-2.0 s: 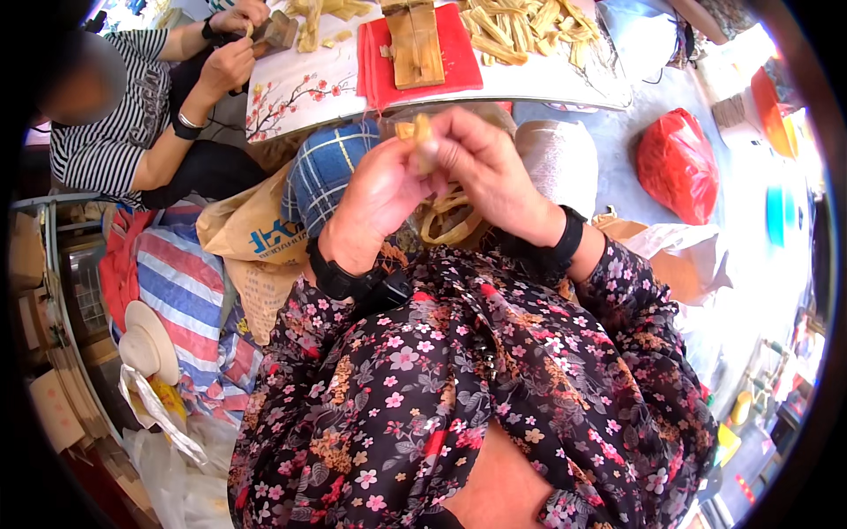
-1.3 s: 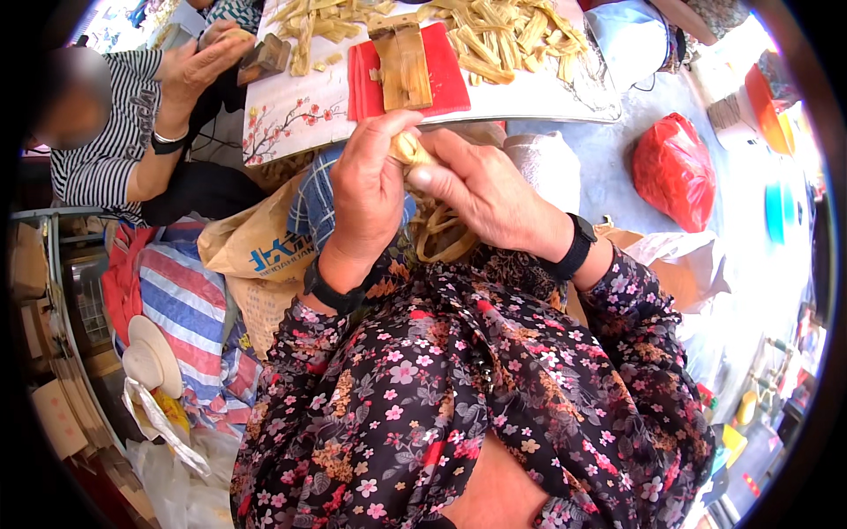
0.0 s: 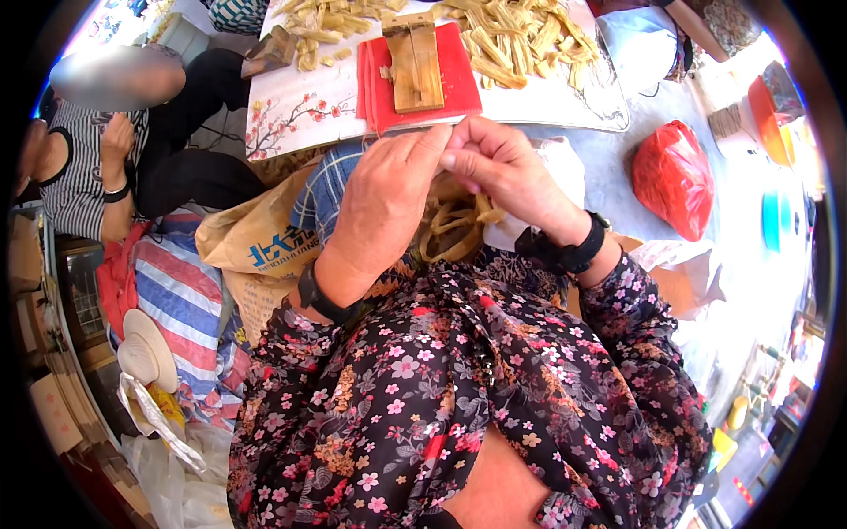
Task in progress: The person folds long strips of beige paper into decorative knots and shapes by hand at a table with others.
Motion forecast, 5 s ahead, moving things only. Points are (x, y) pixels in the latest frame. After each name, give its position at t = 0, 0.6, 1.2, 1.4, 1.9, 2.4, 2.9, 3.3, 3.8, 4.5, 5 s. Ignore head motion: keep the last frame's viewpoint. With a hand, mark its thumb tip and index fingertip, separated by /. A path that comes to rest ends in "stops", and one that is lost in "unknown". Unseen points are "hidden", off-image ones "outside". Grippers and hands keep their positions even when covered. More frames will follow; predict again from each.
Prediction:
long beige strip: (484, 209) (411, 101) (429, 78) (434, 78) (423, 152) (426, 149) (416, 147) (413, 158) (455, 139) (410, 146) (420, 74)
left hand: (432, 169)/(443, 132) (403, 105)/(406, 99) (396, 78)/(391, 79) (394, 117)/(391, 108) (409, 151)/(442, 177) (428, 163)/(437, 159) (406, 146)/(419, 137) (407, 153)/(412, 136) (405, 149)/(408, 145) (398, 133)/(400, 126) (396, 79)/(403, 80)
right hand: (444, 154)/(452, 163) (431, 106)/(439, 119) (442, 70)/(452, 79) (451, 87)/(460, 93) (434, 167)/(426, 143) (431, 138)/(435, 139) (427, 169)/(437, 158) (435, 183)/(425, 173) (521, 87)/(502, 111) (424, 159)/(436, 172) (443, 73)/(456, 90)

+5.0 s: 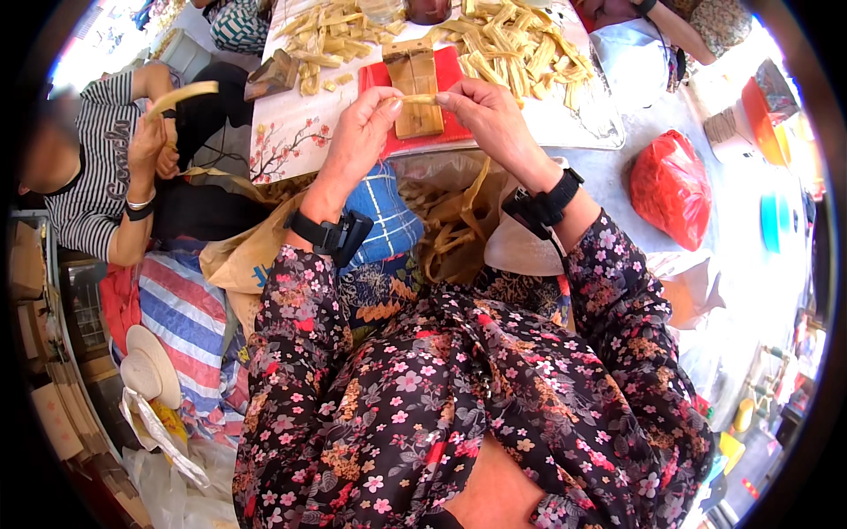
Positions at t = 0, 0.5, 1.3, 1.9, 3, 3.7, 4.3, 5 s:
long beige strip: (420, 99) (442, 104) (414, 186) (417, 182) (441, 161) (405, 173) (413, 86) (399, 184)
left hand: (396, 105)/(403, 105) (385, 121)/(380, 123) (411, 164)/(416, 157) (399, 168)/(414, 152) (390, 168)/(387, 160) (389, 160)/(393, 149) (393, 92)/(396, 93) (397, 169)/(424, 166)
right hand: (442, 98)/(454, 114) (450, 108)/(459, 114) (420, 220)/(415, 205) (426, 170)/(413, 180) (498, 115)/(484, 142) (415, 181)/(436, 205) (433, 84)/(444, 100) (413, 194)/(407, 178)

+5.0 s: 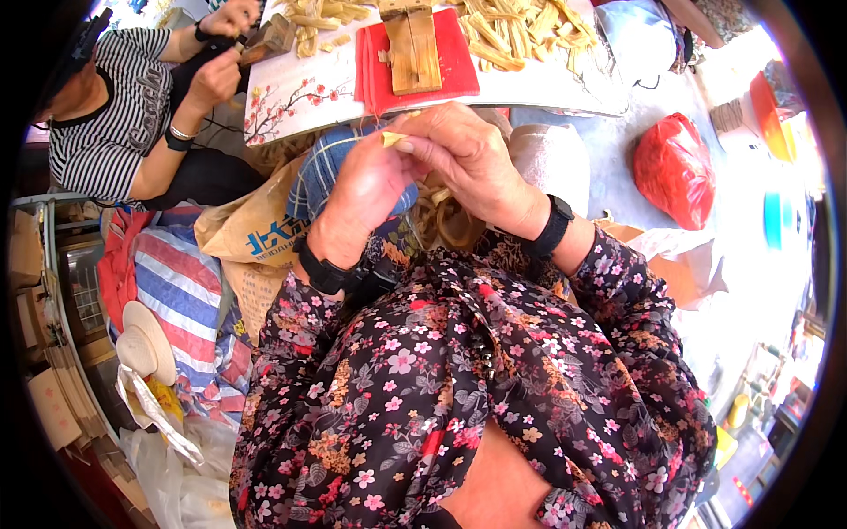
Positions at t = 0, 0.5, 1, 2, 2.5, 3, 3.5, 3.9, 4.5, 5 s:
long beige strip: (394, 138) (418, 127) (417, 119) (438, 122) (408, 106) (413, 49) (418, 71) (412, 159) (426, 145) (418, 130)
left hand: (394, 125)/(422, 123) (390, 130)/(405, 102) (410, 122)/(420, 108) (416, 122)/(424, 86) (391, 102)/(399, 89) (392, 55)/(398, 57) (392, 110)/(389, 98) (398, 147)/(416, 155) (402, 125)/(410, 106) (399, 119)/(404, 103)
right hand: (408, 145)/(402, 129) (427, 99)/(421, 117) (434, 126)/(429, 119) (445, 104)/(450, 110) (422, 114)/(429, 130) (433, 47)/(443, 62) (435, 81)/(444, 76) (414, 162)/(410, 172) (427, 117)/(418, 143) (440, 139)/(419, 145)

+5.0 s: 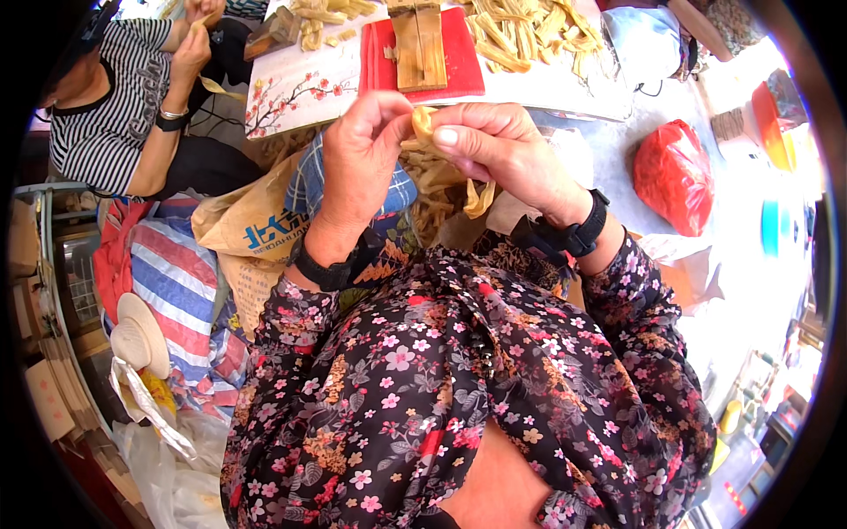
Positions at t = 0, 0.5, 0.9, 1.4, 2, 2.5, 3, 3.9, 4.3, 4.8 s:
long beige strip: (423, 126) (446, 104) (477, 185) (425, 223) (420, 49) (426, 70) (423, 116) (422, 129) (445, 116) (436, 104)
left hand: (404, 115)/(410, 99) (376, 99)/(384, 88) (443, 160)/(442, 120) (383, 238)/(375, 226) (398, 53)/(399, 48) (399, 91)/(398, 89) (415, 129)/(434, 124) (406, 108)/(416, 99) (431, 118)/(429, 102) (425, 115)/(427, 109)
right hand: (446, 136)/(425, 141) (504, 76)/(475, 99) (440, 139)/(442, 148) (459, 233)/(462, 226) (443, 48)/(453, 65) (443, 75)/(451, 74) (425, 110)/(417, 112) (446, 128)/(427, 136) (455, 100)/(435, 109) (449, 112)/(433, 103)

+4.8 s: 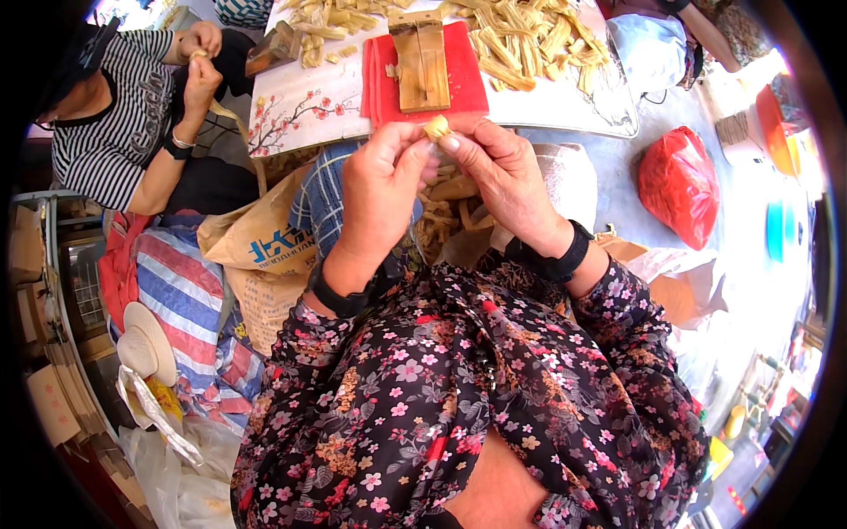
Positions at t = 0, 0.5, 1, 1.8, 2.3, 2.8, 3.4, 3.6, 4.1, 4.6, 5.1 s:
long beige strip: (438, 130) (443, 130) (430, 171) (424, 66) (398, 141) (431, 156) (413, 147) (423, 150) (427, 131) (437, 151) (413, 81)
left hand: (427, 140)/(429, 133) (388, 129)/(393, 120) (414, 159)/(411, 157) (402, 70)/(398, 65) (417, 150)/(453, 172) (425, 178)/(428, 175) (412, 146)/(420, 134) (417, 148)/(424, 140) (420, 143)/(421, 132) (418, 155)/(435, 123) (405, 88)/(412, 86)
right hand: (451, 139)/(435, 129) (501, 101)/(483, 119) (438, 174)/(452, 180) (442, 63)/(451, 71) (420, 155)/(421, 139) (434, 142)/(439, 150) (428, 162)/(434, 154) (435, 160)/(421, 155) (449, 127)/(441, 138) (434, 141)/(443, 151) (446, 79)/(456, 96)

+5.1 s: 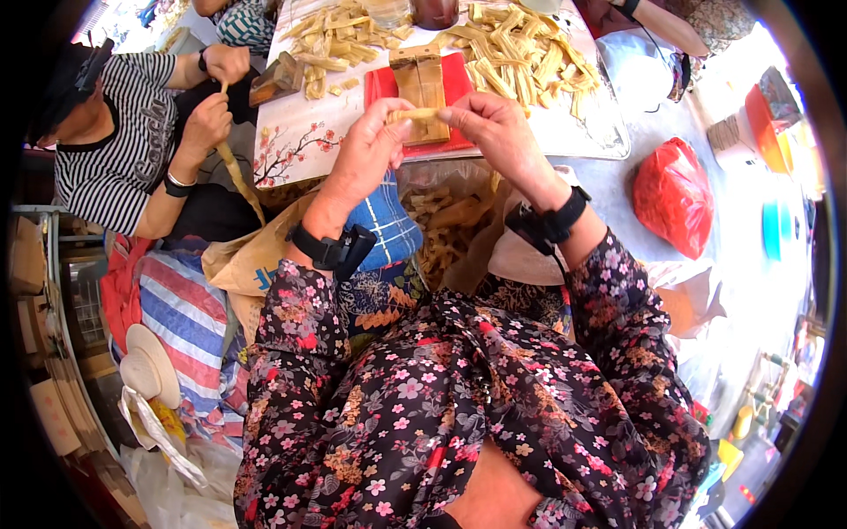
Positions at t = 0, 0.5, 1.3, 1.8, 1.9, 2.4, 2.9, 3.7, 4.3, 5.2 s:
long beige strip: (414, 115) (449, 110) (431, 187) (409, 193) (412, 188) (434, 171) (432, 161) (421, 103) (422, 156) (415, 190)
left hand: (407, 121)/(413, 119) (399, 121)/(398, 112) (428, 202)/(431, 202) (404, 182)/(407, 164) (409, 189)/(414, 172) (422, 190)/(419, 168) (402, 165)/(398, 131) (401, 107)/(408, 102) (429, 182)/(441, 192) (412, 191)/(422, 183)
right hand: (445, 113)/(455, 128) (456, 107)/(468, 112) (435, 174)/(435, 179) (429, 203)/(433, 197) (424, 211)/(436, 198) (456, 171)/(447, 177) (468, 142)/(465, 161) (443, 99)/(454, 117) (440, 171)/(442, 156) (430, 209)/(438, 207)

